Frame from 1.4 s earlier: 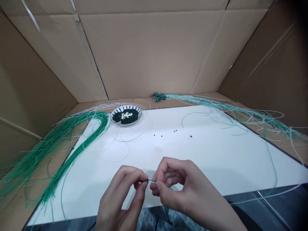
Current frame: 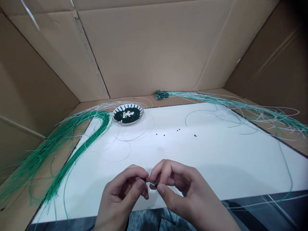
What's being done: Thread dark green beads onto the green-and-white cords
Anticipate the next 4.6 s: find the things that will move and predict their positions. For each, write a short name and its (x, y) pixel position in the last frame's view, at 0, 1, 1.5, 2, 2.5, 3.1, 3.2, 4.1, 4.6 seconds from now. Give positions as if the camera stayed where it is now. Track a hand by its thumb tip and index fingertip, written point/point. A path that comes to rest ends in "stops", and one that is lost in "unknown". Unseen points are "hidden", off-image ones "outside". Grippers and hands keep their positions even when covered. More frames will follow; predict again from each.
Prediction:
green-and-white cord pair with dark green beads: (152, 183) (154, 190) stops
left hand: (148, 177)/(146, 177) (148, 187)/(155, 191) (148, 188)/(156, 191) (147, 191)/(158, 186) (149, 187)/(156, 187) (148, 189)/(159, 186) (148, 190)/(158, 188) (150, 192)/(161, 191) (150, 186)/(154, 190)
right hand: (153, 190)/(165, 193) (160, 203)/(169, 201) (161, 207)/(168, 204) (160, 205)/(166, 204) (161, 203)/(165, 202) (165, 203)/(167, 202) (165, 203)/(167, 202) (168, 203)/(168, 199) (166, 203)/(169, 200)

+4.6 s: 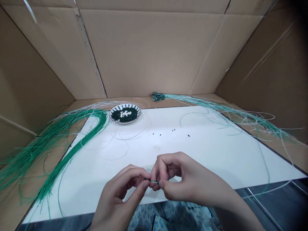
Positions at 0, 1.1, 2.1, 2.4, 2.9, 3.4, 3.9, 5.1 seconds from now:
green-and-white cord pair with dark green beads: (154, 182) (151, 182) (150, 181) (149, 179) (149, 178) (146, 173) (147, 170) (145, 168)
left hand: (149, 179)/(152, 182) (146, 177)/(149, 181) (143, 178)/(147, 180) (143, 177)/(147, 181) (140, 179)/(145, 185) (142, 171)/(145, 175) (144, 171)/(144, 173) (143, 166)/(143, 172)
right hand: (164, 193)/(167, 189) (158, 194)/(164, 189) (152, 191)/(161, 186) (147, 186)/(158, 185) (147, 182)/(158, 182) (141, 174)/(149, 180) (147, 167)/(149, 178) (147, 168)/(148, 175)

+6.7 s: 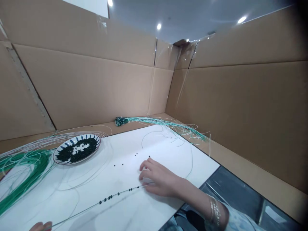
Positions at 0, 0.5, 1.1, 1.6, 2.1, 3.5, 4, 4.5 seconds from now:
green-and-white cord pair with dark green beads: (118, 194) (117, 188) (151, 196) (122, 222) outside outside stops
right hand: (145, 187)/(140, 181) (188, 128)/(190, 132) (148, 148)/(144, 143) (103, 229)/outside outside outside outside outside

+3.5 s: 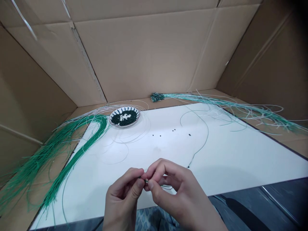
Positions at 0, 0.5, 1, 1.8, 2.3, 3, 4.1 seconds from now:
green-and-white cord pair with dark green beads: (166, 187) (166, 187) (164, 187) (167, 183) (167, 185) (167, 186) (152, 171)
left hand: (150, 179)/(141, 172) (149, 178)/(141, 173) (144, 175)/(138, 171) (150, 174)/(142, 170) (152, 173)/(143, 169) (148, 177)/(139, 172) (151, 170)/(150, 168)
right hand: (148, 185)/(154, 188) (148, 184)/(154, 189) (148, 180)/(153, 191) (147, 177)/(156, 186) (149, 178)/(155, 187) (148, 182)/(157, 190) (150, 171)/(159, 178)

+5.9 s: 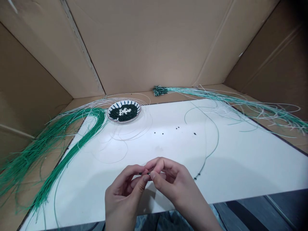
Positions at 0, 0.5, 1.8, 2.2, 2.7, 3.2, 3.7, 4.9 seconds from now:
green-and-white cord pair with dark green beads: (149, 174) (151, 175) (148, 178) (150, 183) (149, 183) (150, 187) (150, 188) (151, 191)
left hand: (153, 173)/(145, 170) (152, 174)/(148, 172) (151, 173)/(147, 171) (151, 177)/(144, 173) (145, 180)/(139, 175) (146, 185)/(140, 181) (148, 186)/(140, 182) (149, 189)/(141, 184)
right hand: (146, 174)/(153, 179) (147, 173)/(154, 180) (150, 186)/(144, 190) (155, 180)/(148, 184) (158, 184)/(148, 190) (159, 185)/(154, 170) (156, 186)/(153, 174) (157, 192)/(156, 183)

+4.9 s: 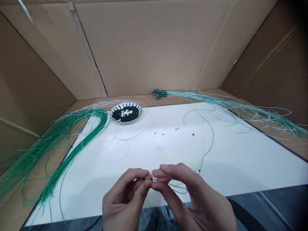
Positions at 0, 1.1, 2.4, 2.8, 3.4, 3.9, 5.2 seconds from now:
green-and-white cord pair with dark green beads: (154, 180) (145, 197) (148, 197) (150, 187) (148, 177) (142, 183) (146, 189)
left hand: (151, 179)/(144, 175) (142, 192)/(135, 187) (151, 191)/(145, 192) (146, 179)/(139, 177) (139, 170)/(134, 165) (142, 175)/(133, 171) (141, 185)/(136, 181)

